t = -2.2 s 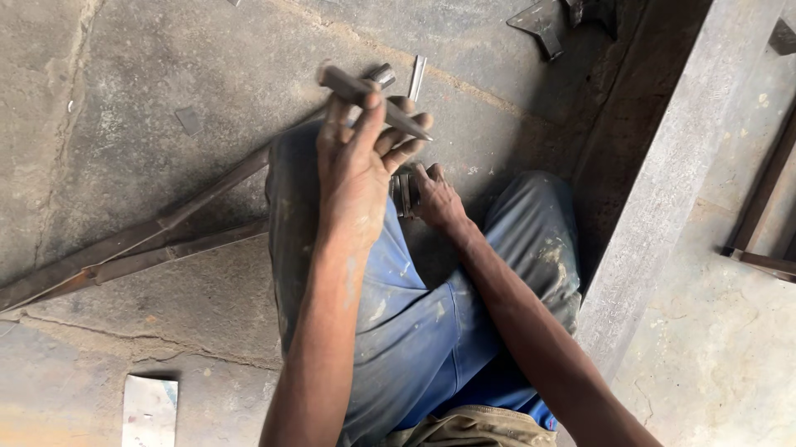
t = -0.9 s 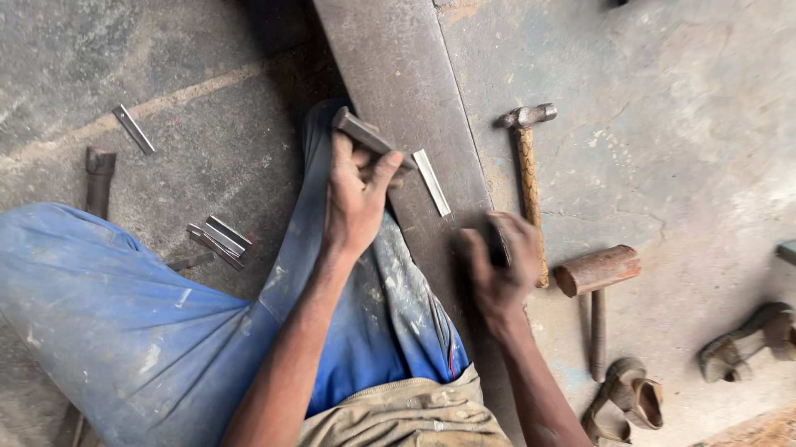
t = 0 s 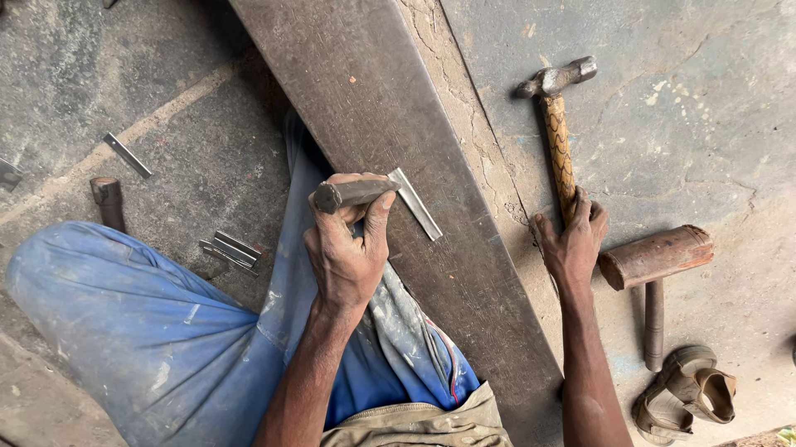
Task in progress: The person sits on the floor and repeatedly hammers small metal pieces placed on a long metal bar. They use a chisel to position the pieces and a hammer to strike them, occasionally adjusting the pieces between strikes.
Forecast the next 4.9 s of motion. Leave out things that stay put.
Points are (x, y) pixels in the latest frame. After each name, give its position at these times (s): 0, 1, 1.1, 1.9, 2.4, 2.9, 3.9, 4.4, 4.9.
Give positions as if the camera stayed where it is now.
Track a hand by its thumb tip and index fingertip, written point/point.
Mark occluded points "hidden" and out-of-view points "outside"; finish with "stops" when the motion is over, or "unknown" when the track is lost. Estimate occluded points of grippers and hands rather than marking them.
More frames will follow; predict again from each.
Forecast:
steel chisel punch: (356, 192) (363, 200) (361, 197) (408, 155) (398, 112) (402, 107) (406, 97) (438, 124) (445, 121)
ball-peen hammer with yellow patterned handle: (558, 149) (555, 151) (554, 152) (644, 190) (616, 242) (588, 260) (555, 267) (554, 251) (592, 240)
left hand: (387, 194)/(357, 179) (392, 200)/(364, 188) (389, 196)/(362, 183) (415, 164)/(395, 137) (419, 133)/(387, 95) (419, 134)/(392, 97) (420, 125)/(393, 84) (433, 128)/(425, 106) (438, 129)/(430, 103)
right hand: (536, 219)/(583, 192) (540, 219)/(576, 206) (544, 216)/(573, 215) (594, 281)/(588, 294) (576, 336)/(583, 361) (563, 338)/(572, 366) (544, 338)/(551, 361) (553, 335)/(561, 351) (614, 325)/(618, 367)

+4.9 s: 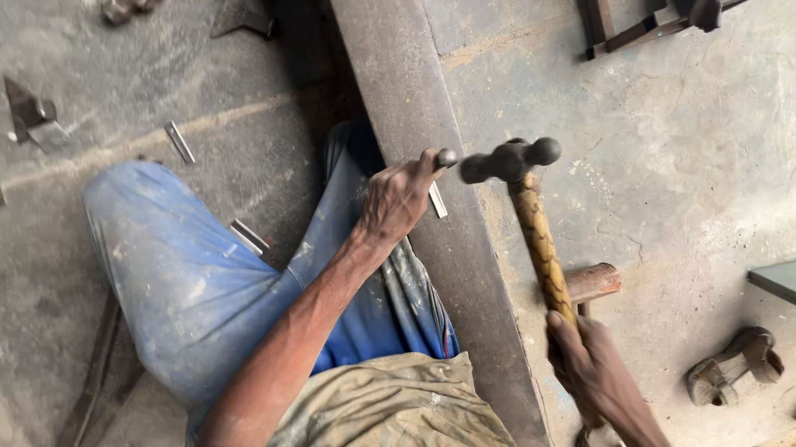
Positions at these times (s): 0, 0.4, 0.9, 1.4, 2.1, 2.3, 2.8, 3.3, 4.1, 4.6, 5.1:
steel chisel punch: (442, 161) (395, 135) (411, 146) (441, 166) (418, 133) (430, 140) (451, 164) (418, 128) (30, 169) (15, 190) (34, 190)
ball-peen hammer with yellow patterned handle: (542, 255) (577, 281) (553, 274) (702, 238) (575, 273) (567, 273) outside (591, 240) (532, 206) stops
small silver metal strip: (437, 199) (437, 199) (437, 199) (437, 199) (437, 199) (437, 199) (437, 199) (437, 199) (424, 148) (420, 135) (246, 195)
left hand: (436, 167)/(433, 147) (415, 150)/(392, 125) (427, 164)/(412, 144) (438, 169)/(431, 154) (432, 144)/(419, 126) (439, 157)/(427, 135) (445, 167)/(442, 155) (437, 141)/(424, 130) (40, 157)/(35, 153) (24, 183)/(35, 177) (34, 183)/(41, 181)
right hand: (561, 321)/(567, 358) (571, 332)/(565, 368) (555, 328)/(551, 364) (624, 334)/(610, 363) (571, 328)/(566, 358) (568, 325)/(560, 359) (778, 355)/(712, 367) (592, 296)/(587, 317) (471, 147)/(474, 145) (466, 130)/(465, 110) (264, 175)/(298, 180)

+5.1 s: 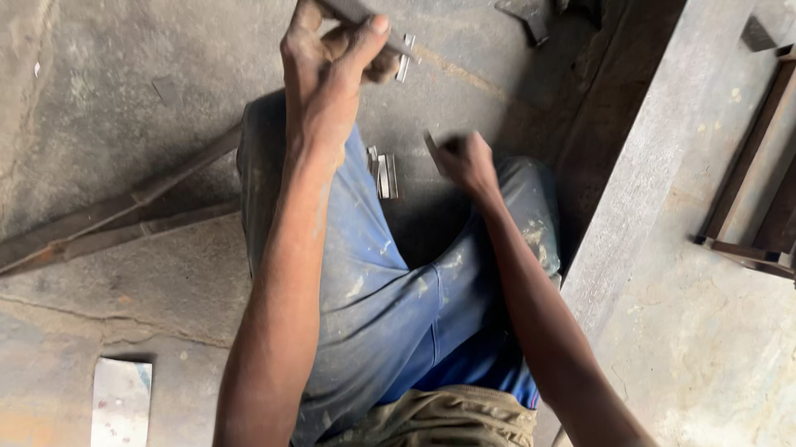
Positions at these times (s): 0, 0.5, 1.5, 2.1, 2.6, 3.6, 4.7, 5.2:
steel chisel punch: (363, 19) (386, 26) (530, 177) (574, 218) (565, 226) (586, 227) (583, 225) (594, 244)
ball-peen hammer with yellow patterned handle: (594, 324) (594, 324) (594, 324) (594, 324) (596, 320) (590, 323) (581, 320) (710, 395)
small silver metal strip: (434, 151) (410, 98) stops
small silver metal strip: hidden (388, 177) (617, 276) (612, 284) stops
left hand: (382, 17)/(368, 15) (411, 37)/(393, 19) (541, 198)/(529, 185) (582, 240)/(572, 212) (573, 248)/(563, 221) (590, 246)/(582, 224) (583, 247)/(586, 212) (595, 256)/(590, 239)
right hand: (427, 140)/(443, 165) (396, 198)/(396, 148) (566, 291)/(577, 293) (504, 332)/(531, 345) (500, 340)/(530, 342) (502, 337)/(513, 351) (501, 335)/(511, 349) (553, 379)/(536, 393)

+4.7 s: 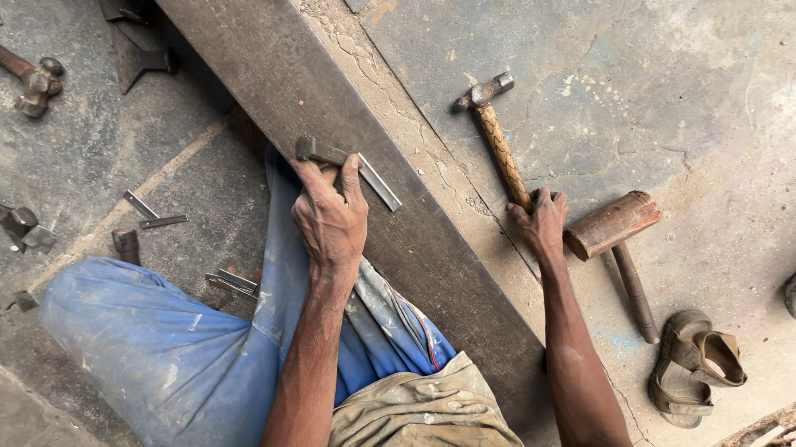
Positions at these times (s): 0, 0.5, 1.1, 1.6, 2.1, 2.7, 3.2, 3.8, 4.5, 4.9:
steel chisel punch: (325, 153) (363, 143) (391, 141) (328, 128) (377, 132) (395, 136) (328, 112) (391, 145) (187, 157) (17, 275)
ball-peen hammer with yellow patterned handle: (502, 155) (509, 214) (505, 303) (529, 256) (497, 276) outside (501, 264) outside (439, 102) (439, 102)
small silver metal strip: (378, 183) (378, 183) (378, 183) (378, 183) (378, 183) (378, 183) (378, 183) (378, 183) (378, 183) (353, 157)
left hand: (352, 163)/(310, 143) (374, 151)/(357, 141) (387, 148)/(378, 140) (350, 137)/(327, 117) (380, 141)/(365, 119) (391, 148)/(378, 127) (348, 120)/(329, 105) (389, 154)/(376, 142) (210, 160)/(203, 165) (11, 265)/(15, 260)
right hand: (507, 206)/(533, 202) (510, 248)/(519, 266) (584, 298)/(566, 279) (577, 292)/(579, 313) (547, 303)/(553, 320) (690, 290)/(674, 283) (551, 291)/(563, 314) (664, 318)/(661, 326) (540, 163)/(558, 159) (402, 135)/(403, 117)

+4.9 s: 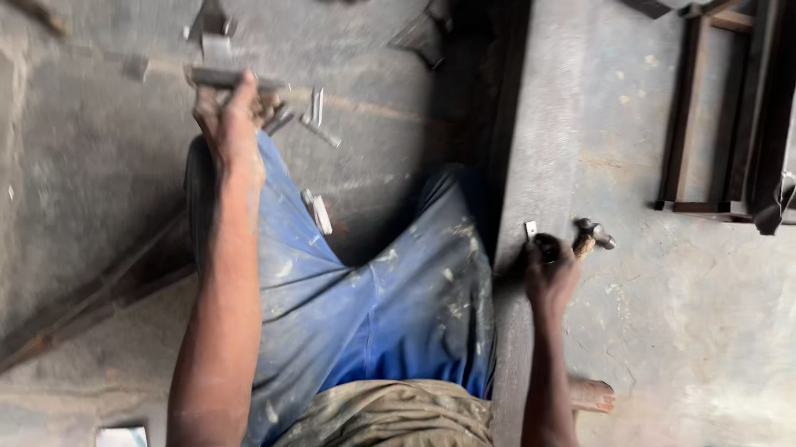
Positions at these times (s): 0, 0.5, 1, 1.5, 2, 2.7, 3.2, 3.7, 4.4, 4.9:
steel chisel punch: (236, 79) (223, 102) (205, 120) (223, 111) (332, 126) (502, 221) (497, 227) (512, 235) (516, 220) (513, 217)
ball-peen hammer with yellow patterned handle: (585, 248) (585, 248) (585, 248) (585, 248) (585, 248) (585, 248) (589, 285) (586, 286) (768, 370) (699, 372)
small silver metal strip: (531, 233) (502, 221) (338, 118) stops
small speckled silver metal strip: hidden hidden (320, 202) (394, 208) (549, 264) (553, 272) stops
left hand: (251, 74)/(243, 69) (231, 100)/(229, 94) (223, 125)/(217, 107) (242, 112)/(214, 96) (349, 142)/(338, 114) (517, 240)/(507, 221) (513, 245)/(504, 230) (519, 249)/(510, 239) (522, 238)/(512, 223) (524, 237)/(512, 227)
right hand: (531, 241)/(539, 232) (513, 221)/(527, 225) (334, 211)/(336, 185) (429, 202)/(438, 191) (539, 291)/(543, 292) (521, 319)/(554, 323) (507, 326)/(539, 328) (523, 329)/(533, 332) (586, 408)/(558, 421) (551, 399)/(532, 424)

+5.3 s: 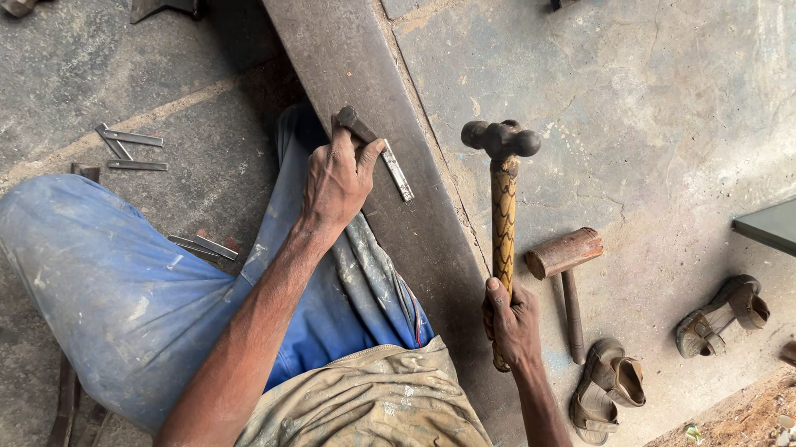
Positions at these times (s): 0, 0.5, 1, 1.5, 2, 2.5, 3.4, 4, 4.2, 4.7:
steel chisel punch: (359, 128) (363, 127) (408, 145) (398, 119) (387, 113) (414, 128) (379, 105) (378, 110) (387, 107) (423, 129)
ball-peen hammer with yellow patterned handle: (504, 230) (489, 240) (646, 239) (523, 247) (498, 256) (483, 256) outside (623, 413) (594, 351) (506, 331)
left hand: (380, 143)/(366, 136) (379, 143)/(365, 134) (400, 146)/(396, 137) (402, 137)/(386, 120) (400, 132)/(384, 106) (405, 134)/(400, 122) (403, 107)/(380, 83) (398, 126)/(375, 129) (399, 127)/(381, 102) (409, 130)/(409, 109)
right hand: (493, 282)/(492, 308) (488, 290)/(489, 316) (612, 308)/(590, 344) (558, 293)/(557, 325) (535, 290)/(530, 325) (524, 294)/(524, 330) (662, 309)/(667, 314) (509, 256)/(515, 278) (540, 278)/(552, 304) (578, 288)/(553, 317)

